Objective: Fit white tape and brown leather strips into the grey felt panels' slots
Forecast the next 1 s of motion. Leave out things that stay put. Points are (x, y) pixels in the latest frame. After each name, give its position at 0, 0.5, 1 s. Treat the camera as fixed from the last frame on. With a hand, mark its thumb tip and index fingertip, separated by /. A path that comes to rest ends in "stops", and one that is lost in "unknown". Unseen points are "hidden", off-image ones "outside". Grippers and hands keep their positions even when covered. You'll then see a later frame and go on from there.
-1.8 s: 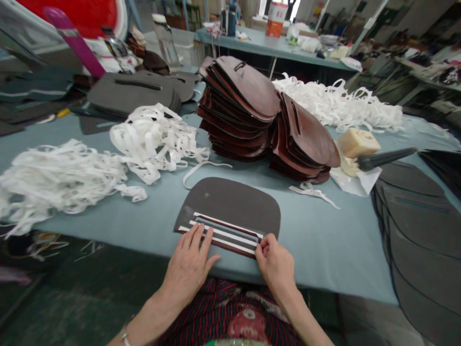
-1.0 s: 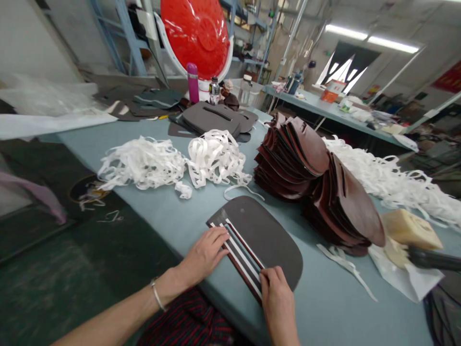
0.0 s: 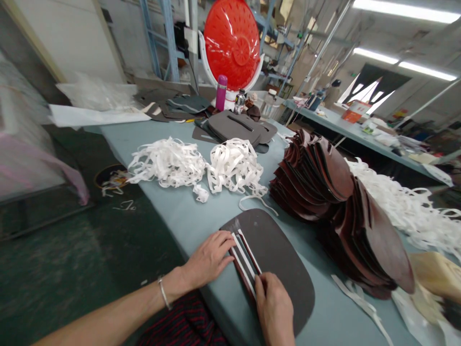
white tape strip: (243, 269) (262, 312) (251, 289)
right hand: (261, 277)/(258, 281) (243, 258)/(235, 248) (276, 344)/(266, 317)

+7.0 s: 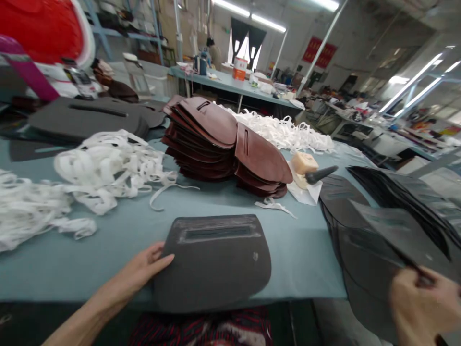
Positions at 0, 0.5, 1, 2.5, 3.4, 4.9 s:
grey and brown slotted panel: (214, 263) (214, 261) (205, 272) (197, 287) (197, 287) (201, 280)
grey and brown slotted panel: (403, 240) (332, 241) stops
white tape strip: (169, 186) (169, 186) (169, 186) (179, 194) (212, 236) (205, 231)
left hand: (174, 253)/(176, 244) (186, 232)/(186, 228) (168, 257)/(172, 251) (191, 225)/(199, 225) (168, 231)/(166, 238) (188, 247)/(194, 229)
right hand: (416, 275)/(426, 262) (246, 230)/(253, 224) (260, 255)/(252, 240) (217, 245)/(225, 224) (247, 237)/(246, 243) (220, 239)/(213, 229)

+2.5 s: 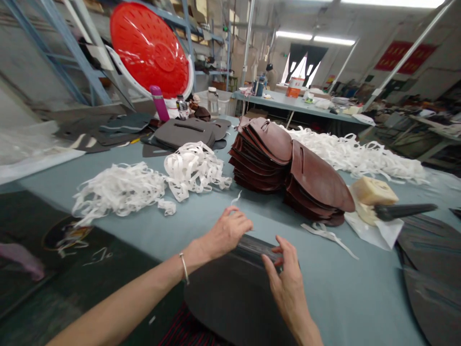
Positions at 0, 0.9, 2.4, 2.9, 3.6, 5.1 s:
grey and brown slotted panel: (238, 291) (238, 291) (244, 286) (237, 271) (232, 277) (234, 262)
white tape strip: (236, 199) (256, 246) (251, 239) (240, 231) (264, 254) (260, 240)
left hand: (245, 229)/(251, 231) (222, 229)/(219, 234) (236, 248)/(243, 234) (227, 234)/(233, 224) (228, 232)/(236, 221) (172, 212)/(175, 205)
right hand: (267, 256)/(275, 238) (293, 260)/(291, 265) (265, 252)/(259, 239) (251, 234)/(257, 237) (238, 231)/(233, 229) (256, 249)/(257, 247)

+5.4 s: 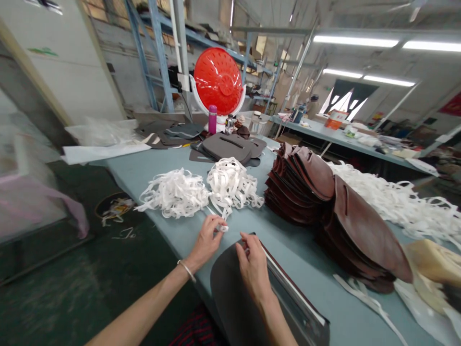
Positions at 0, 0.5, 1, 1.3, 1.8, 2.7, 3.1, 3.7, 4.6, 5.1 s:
grey and brown slotted panel: (252, 303) (252, 303) (252, 303) (252, 303) (252, 303) (252, 303) (252, 303) (259, 313) (263, 318) (263, 313)
white tape strip: (287, 279) (287, 279) (287, 279) (287, 279) (287, 279) (287, 279) (287, 279) (287, 279) (287, 279) (282, 268)
white tape strip: hidden (236, 242) (279, 273) (266, 310) (274, 309) (275, 289) (275, 290) (276, 290) (273, 287) (266, 274)
left hand: (223, 229)/(228, 226) (216, 229)/(226, 221) (229, 234)/(236, 215) (274, 296)/(267, 302) (260, 282)/(259, 289) (251, 253)/(250, 257) (252, 252)/(250, 256) (255, 286)/(266, 271) (272, 315)/(286, 290) (258, 243)/(264, 241)
right hand: (240, 246)/(239, 235) (243, 256)/(245, 258) (278, 282)/(282, 288) (277, 305)/(282, 318) (302, 331)/(297, 341) (310, 328)/(306, 338) (310, 327)/(306, 339) (315, 335)/(313, 343) (302, 325)/(293, 307) (286, 278)/(280, 276)

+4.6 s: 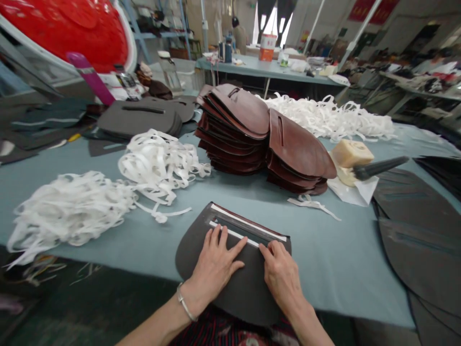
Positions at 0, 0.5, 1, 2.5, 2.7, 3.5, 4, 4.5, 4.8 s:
grey and brown slotted panel: (238, 266) (232, 266) (230, 259) (227, 270) (230, 271) (225, 262) (222, 264) (225, 267) (227, 264)
white tape strip: (249, 225) (239, 222) (253, 227) (232, 227) stops
white tape strip: (241, 237) (231, 232) (231, 232) (223, 229) (225, 231) (232, 233) (229, 231) (233, 236) (238, 236)
left hand: (242, 261)/(247, 237) (209, 212)/(216, 207) (209, 213)/(213, 212) (205, 213)/(212, 211) (210, 214)/(205, 203) (214, 213)/(214, 203) (208, 210)/(208, 194) (211, 228)/(213, 221) (212, 228)/(213, 220)
right hand: (266, 253)/(258, 244) (245, 227)/(240, 228) (220, 205)/(217, 208) (226, 226)/(225, 229) (228, 233)/(225, 235) (233, 235)/(242, 238) (240, 235)/(241, 239) (249, 246)/(257, 250) (259, 245)/(263, 251)

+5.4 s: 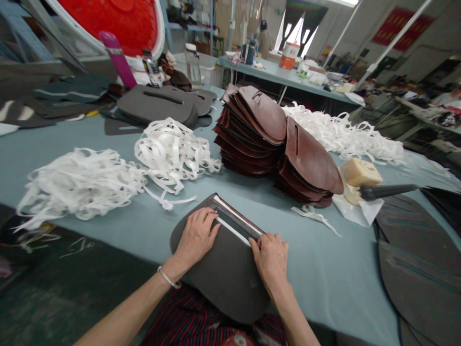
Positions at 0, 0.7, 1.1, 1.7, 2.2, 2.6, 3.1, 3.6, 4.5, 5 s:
white tape strip: (237, 235) (223, 222) (249, 244) (253, 250) (238, 234) (238, 236) stops
left hand: (217, 225)/(219, 217) (212, 224)/(214, 214) (212, 224)/(218, 214) (213, 224)/(220, 220) (214, 225)/(221, 221) (214, 224)/(221, 219) (229, 245)/(240, 238) (226, 244)/(240, 238) (227, 243)/(239, 235) (232, 250)/(242, 241)
right hand: (252, 238)/(257, 247) (229, 222)/(224, 223) (223, 227)/(218, 225) (228, 235)/(224, 230) (259, 260)/(251, 249) (259, 255)/(255, 253) (246, 238)/(246, 242) (248, 235)/(247, 240) (248, 243)/(239, 243) (251, 250)/(242, 247)

